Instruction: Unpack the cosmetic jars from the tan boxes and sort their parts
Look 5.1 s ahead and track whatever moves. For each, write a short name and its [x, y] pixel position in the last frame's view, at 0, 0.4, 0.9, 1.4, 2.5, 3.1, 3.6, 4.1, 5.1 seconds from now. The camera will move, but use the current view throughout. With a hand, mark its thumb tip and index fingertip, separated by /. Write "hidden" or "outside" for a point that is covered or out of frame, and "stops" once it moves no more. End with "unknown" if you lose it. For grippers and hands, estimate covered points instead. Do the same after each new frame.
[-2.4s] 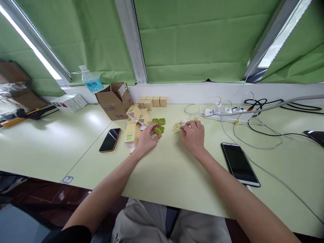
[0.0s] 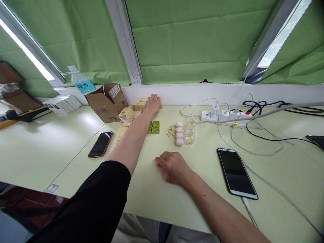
small tan box: [159, 104] [159, 105] [155, 157] [157, 160] [164, 151] [164, 154] stops
left hand: [160, 108]/[159, 100] [159, 108]/[160, 101] [156, 156]/[161, 145] [159, 166]/[164, 149] [159, 152]/[163, 137] [158, 156]/[164, 139] [148, 149]/[159, 141] [156, 148]/[157, 152] [155, 145]/[156, 148]
right hand: [160, 166]/[161, 167] [160, 165]/[160, 165] [168, 159]/[167, 160] [171, 153]/[171, 157] [164, 157]/[168, 139] [166, 160]/[167, 143] stops

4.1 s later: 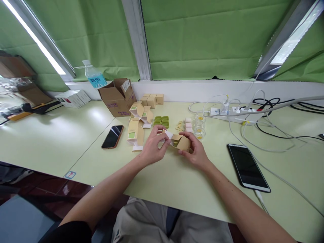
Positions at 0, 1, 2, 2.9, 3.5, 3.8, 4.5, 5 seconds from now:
small tan box: [182, 143] [181, 144] [182, 140] [188, 137] [187, 137] [196, 132] [174, 147] [174, 148]
green jar base: [175, 143] [172, 142] [159, 132] [162, 145] stops
clear plastic jar lid: hidden hidden [151, 195] [151, 195] [175, 223] [172, 184] [179, 114] [190, 112]
left hand: [168, 141]/[169, 144] [168, 137]/[168, 140] [156, 129]/[155, 132] [156, 162]/[158, 150] [176, 240]/[177, 239] [166, 202]/[175, 204] [176, 119]/[176, 121] [186, 115]/[188, 117]
right hand: [177, 150]/[180, 135] [175, 152]/[178, 135] [182, 147]/[184, 134] [182, 143]/[189, 131] [182, 143]/[188, 131] [189, 137]/[199, 126] [170, 159]/[174, 137] [171, 161]/[173, 138]

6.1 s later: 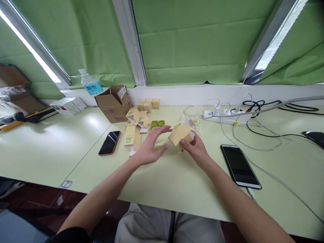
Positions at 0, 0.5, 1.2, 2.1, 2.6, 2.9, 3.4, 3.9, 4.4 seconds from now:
left hand: [168, 144]/[170, 129] [173, 143]/[186, 134] [177, 145]/[177, 130] [177, 146]/[169, 132] [176, 143]/[171, 135] [177, 143]/[170, 135] [179, 147]/[171, 137] [177, 143]/[170, 136] [178, 144]/[172, 135]
right hand: [179, 140]/[182, 131] [185, 136]/[183, 130] [183, 141]/[178, 133] [176, 145]/[179, 133] [185, 135]/[181, 132] [181, 138]/[180, 132] stops

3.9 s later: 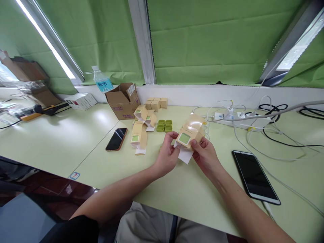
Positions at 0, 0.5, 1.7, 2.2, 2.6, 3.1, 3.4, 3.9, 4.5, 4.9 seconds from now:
small tan box: [190, 134] [190, 134] [177, 112] [183, 109] stops
green jar base: [166, 149] [166, 149] [166, 149] [166, 149] [166, 149] [166, 150] [168, 147] [180, 141] [177, 146] [179, 143]
left hand: [186, 145]/[179, 137] [187, 146]/[181, 135] [172, 117]/[171, 114] [180, 104]/[177, 105] [180, 108]/[178, 106] [166, 158]/[168, 143] [169, 153]/[171, 143] [178, 134]/[178, 139] [177, 138]/[181, 142] [178, 144]/[183, 141]
right hand: [191, 138]/[188, 134] [191, 138]/[186, 135] [191, 137]/[191, 133] [178, 151]/[176, 152] [181, 149]/[176, 151] [183, 148]/[181, 149] [180, 150]/[179, 146] [180, 147]/[182, 137] [181, 151]/[177, 143] [180, 151]/[177, 141]

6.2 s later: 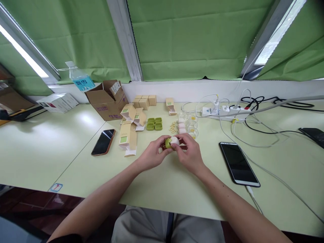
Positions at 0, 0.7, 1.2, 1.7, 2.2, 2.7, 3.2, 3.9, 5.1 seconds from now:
green jar base: [168, 142] [161, 136] [163, 137] [163, 140] [166, 139] [166, 140] [169, 138] [167, 140] [154, 136]
pale pink inner jar: [174, 141] [181, 144] hidden hidden hidden hidden hidden hidden [182, 146]
left hand: [173, 148]/[173, 140] [164, 142]/[160, 132] [165, 143]/[162, 132] [169, 146]/[168, 132] [165, 138]/[164, 143] [168, 138]/[164, 144] [168, 141]/[168, 132] [171, 148]/[170, 137] [156, 141]/[155, 132]
right hand: [172, 142]/[173, 139] [182, 146]/[181, 142] [178, 138]/[176, 134] [169, 138]/[164, 139] [171, 140]/[166, 141] [171, 141]/[165, 142] [172, 140]/[168, 142] [171, 141]/[167, 142] [165, 164]/[163, 165]

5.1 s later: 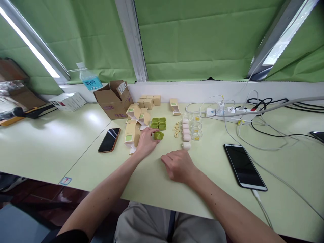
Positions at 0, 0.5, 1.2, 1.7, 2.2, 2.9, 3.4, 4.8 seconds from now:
green jar base: [158, 136] [154, 134] stops
small tan box: [157, 100] [157, 100] [157, 100] [160, 100] [169, 99] [173, 144] [171, 147] [175, 141]
left hand: [160, 140]/[160, 132] [148, 140]/[152, 131] [157, 105]/[155, 97] [159, 105]/[159, 97] [168, 103]/[165, 90] [168, 140]/[170, 131] [164, 149]/[170, 135] [167, 136]/[163, 139]
right hand: [169, 163]/[167, 164] [169, 170]/[167, 170] [160, 172]/[165, 171] [160, 172]/[164, 171] [169, 149]/[166, 141] [176, 149]/[173, 137] [179, 151]/[171, 141] [181, 146]/[175, 133]

